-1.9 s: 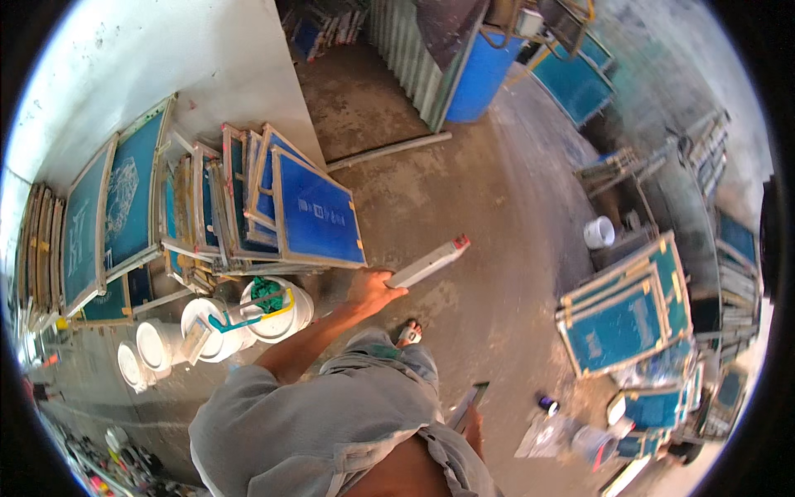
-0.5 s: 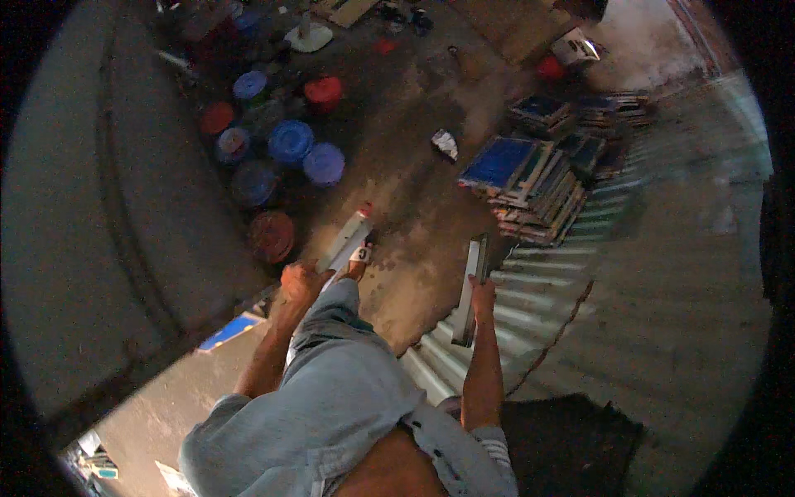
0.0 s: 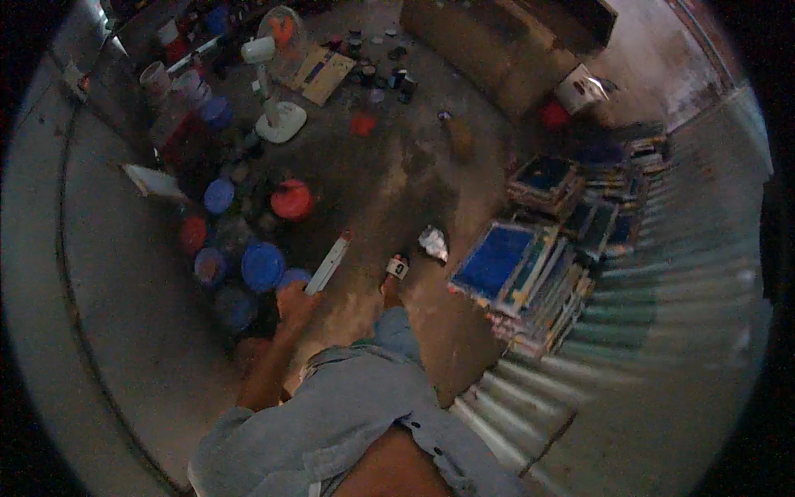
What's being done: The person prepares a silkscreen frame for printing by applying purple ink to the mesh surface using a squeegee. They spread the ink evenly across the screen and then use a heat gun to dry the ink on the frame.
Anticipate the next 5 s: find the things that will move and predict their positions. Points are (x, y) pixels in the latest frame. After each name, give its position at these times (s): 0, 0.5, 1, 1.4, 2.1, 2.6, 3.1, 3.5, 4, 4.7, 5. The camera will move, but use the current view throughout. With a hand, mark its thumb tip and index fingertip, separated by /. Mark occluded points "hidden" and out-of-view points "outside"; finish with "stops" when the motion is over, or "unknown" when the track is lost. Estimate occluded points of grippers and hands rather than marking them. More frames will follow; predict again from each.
aluminium silkscreen frame: (323, 271) (369, 157) (434, 49) (463, 60) (479, 65) (491, 74) stops
metal scoop coater trough: (489, 311) (512, 197) (506, 181) (509, 161) (494, 131) (474, 100) (387, 74) (401, 102) (406, 131) (404, 179) (404, 191)
left hand: (321, 298)/(306, 289) (359, 172)/(350, 161) (431, 59)/(432, 52) (466, 64)/(471, 62) (497, 63)/(500, 61) (427, 100)/(425, 99) (436, 155)/(433, 160) (406, 144)/(404, 149) (415, 142)/(411, 144) (410, 184)/(408, 184) (407, 196)/(406, 198)
right hand: (433, 391)/(433, 394) (512, 183)/(515, 186) (504, 173)/(509, 182) (506, 152)/(509, 160) (494, 126)/(494, 131) (474, 96)/(477, 96) (383, 61)/(376, 58) (394, 91)/(388, 102) (408, 119)/(404, 128) (444, 120)/(442, 116) (431, 118)/(432, 119)

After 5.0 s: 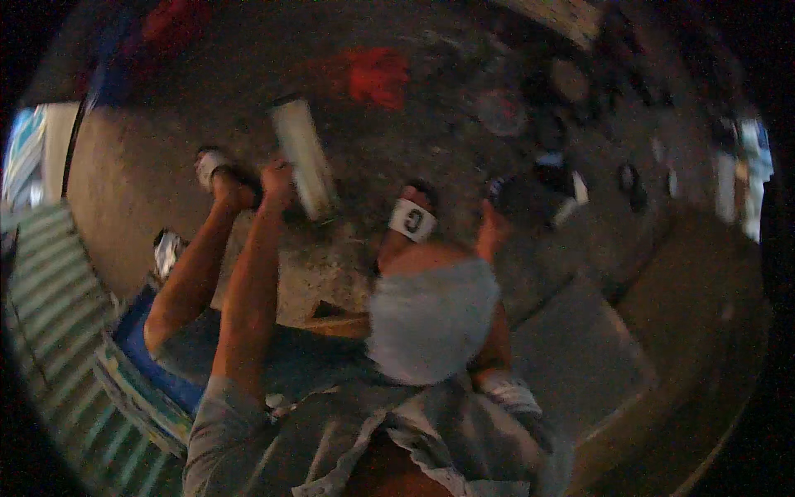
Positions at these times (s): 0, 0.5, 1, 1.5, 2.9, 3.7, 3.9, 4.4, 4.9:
metal scoop coater trough: (304, 159) (330, 147) (322, 144) stops
black jar of purple ink: (515, 199) (513, 196) (473, 166) (488, 134) (464, 139) (387, 171) (375, 176) (377, 178) (368, 175)
black jar lid: (525, 201) (520, 194) (436, 171) (456, 126) (433, 53) hidden hidden hidden hidden
left hand: (291, 165)/(291, 165) (314, 144)/(309, 139) (455, 207)/(479, 126) (503, 140)/(456, 77) (439, 10)/(436, 36) (216, 143)/(224, 143) (223, 146)/(228, 146) (201, 153)/(201, 152) (173, 163)/(170, 157)
right hand: (483, 204)/(487, 208) (481, 199)/(500, 193) (438, 194)/(459, 169) (450, 176)/(482, 146) (440, 171)/(492, 134) (394, 197)/(394, 141) (381, 203)/(378, 148) (393, 199)/(374, 150) (389, 188)/(366, 146)

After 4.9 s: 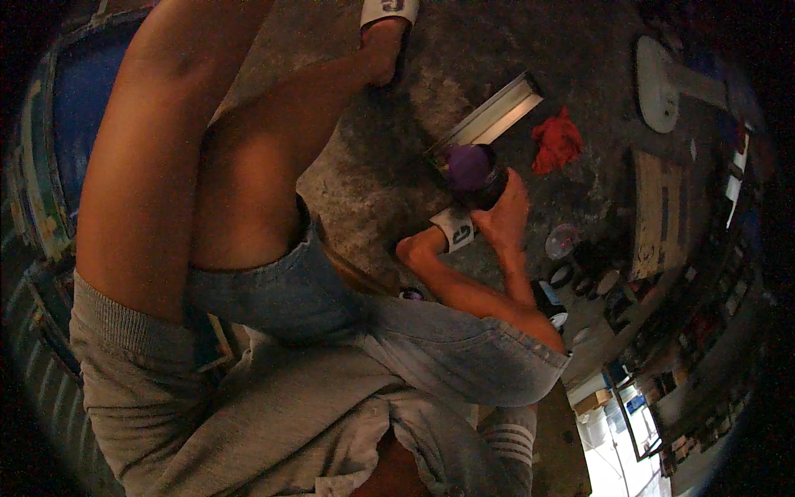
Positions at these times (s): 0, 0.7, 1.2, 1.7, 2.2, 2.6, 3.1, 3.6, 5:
black jar of purple ink: (475, 175) (540, 121) (527, 129) (499, 166) (497, 176) (498, 185) (506, 195) (506, 182) (541, 261)
black jar lid: hidden hidden hidden hidden hidden hidden (507, 49) (525, 177) (543, 262)
left hand: outside outside outside outside (408, 13)/outside (414, 15)/outside (430, 40)/(420, 22) (560, 169)/(524, 143) (578, 222)/(590, 196)
right hand: (479, 206)/(510, 168) (535, 154)/(570, 125) (520, 158)/(559, 125) (480, 197)/(517, 164) (488, 204)/(512, 168) (498, 213)/(513, 182) (497, 213)/(517, 176) (474, 198)/(515, 166) (554, 299)/(558, 295)

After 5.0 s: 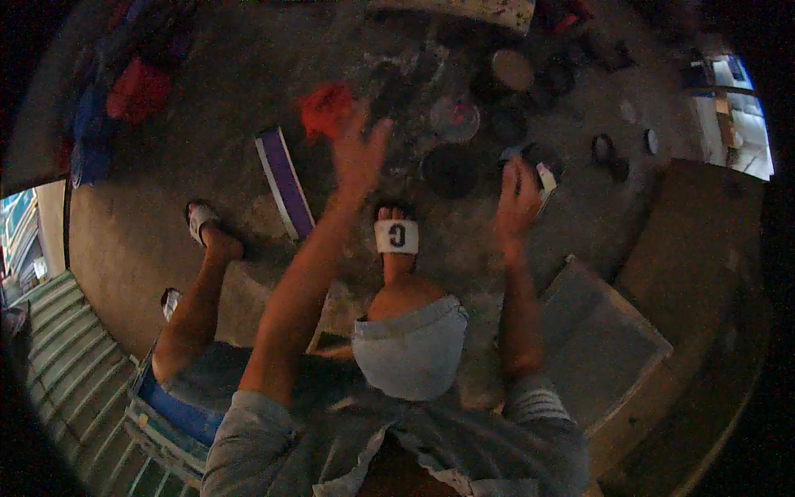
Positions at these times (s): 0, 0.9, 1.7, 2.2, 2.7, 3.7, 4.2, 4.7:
aluminium silkscreen frame: (594, 342) (594, 342) (585, 373) (625, 393) (441, 387) (150, 263) (147, 275) (158, 269)
metal scoop coater trough: (284, 183) (284, 183) (284, 183) (284, 183) (284, 183) (282, 188) (252, 177) (231, 185)
black jar of purple ink: (448, 171) (452, 169) (487, 179) (487, 179) (487, 179) hidden hidden hidden
black jar lid: (450, 169) (456, 164) (491, 177) (491, 177) (491, 177) hidden hidden hidden
left hand: (390, 126)/(369, 101) (295, 155)/(291, 142) (194, 165)/(192, 142) unknown
right hand: (505, 168)/(512, 156) (431, 185)/(459, 142) (619, 351)/(632, 358) (709, 352)/(730, 357) unknown

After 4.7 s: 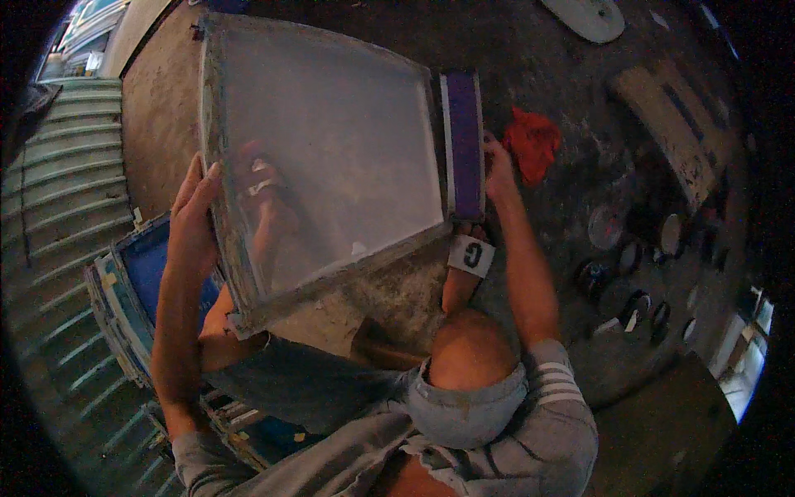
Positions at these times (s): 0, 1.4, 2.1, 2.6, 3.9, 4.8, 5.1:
aluminium silkscreen frame: (325, 162) (329, 178) (330, 177) (325, 169) (311, 171) (363, 167) (360, 166)
metal scoop coater trough: (462, 145) (443, 148) (440, 148) (428, 141) (370, 134) (525, 147) (574, 178)
left hand: (208, 160)/(229, 145) (207, 159)/(216, 123) (211, 155)/(212, 124) (240, 134)/(238, 96) (290, 121)/(286, 75) (259, 138)/(262, 92) (252, 118)/(288, 93)
right hand: (484, 141)/(472, 131) (452, 132)/(455, 126) (443, 130)/(451, 125) (429, 124)/(440, 115) (402, 53)/(368, 59) (575, 91)/(535, 87) (600, 165)/(579, 152)

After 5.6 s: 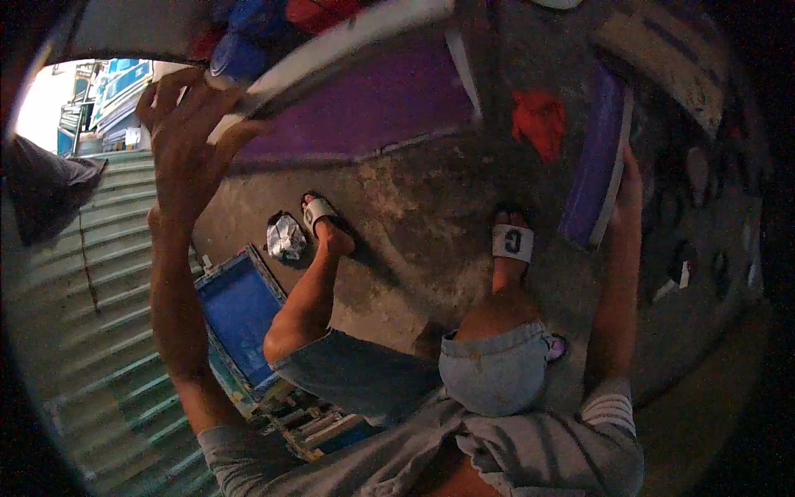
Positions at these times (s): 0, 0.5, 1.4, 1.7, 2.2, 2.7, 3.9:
aluminium silkscreen frame: (354, 93) (337, 146) (333, 156) (337, 163) (332, 169) (329, 162) (301, 172)
metal scoop coater trough: (596, 155) (500, 149) (438, 152) (438, 151) (437, 146) (421, 139) (339, 134)
left hand: (252, 117)/(240, 89) (262, 120)/(246, 137) (285, 112)/(266, 84) (291, 108)/(273, 79) (297, 104)/(275, 78) (296, 105)/(275, 82) (265, 100)/(275, 81)
right hand: (625, 147)/(605, 139) (518, 134)/(500, 134) (440, 139)/(441, 136) (435, 135)/(442, 131) (431, 134)/(435, 131) (416, 121)/(425, 116) (348, 83)/(327, 90)

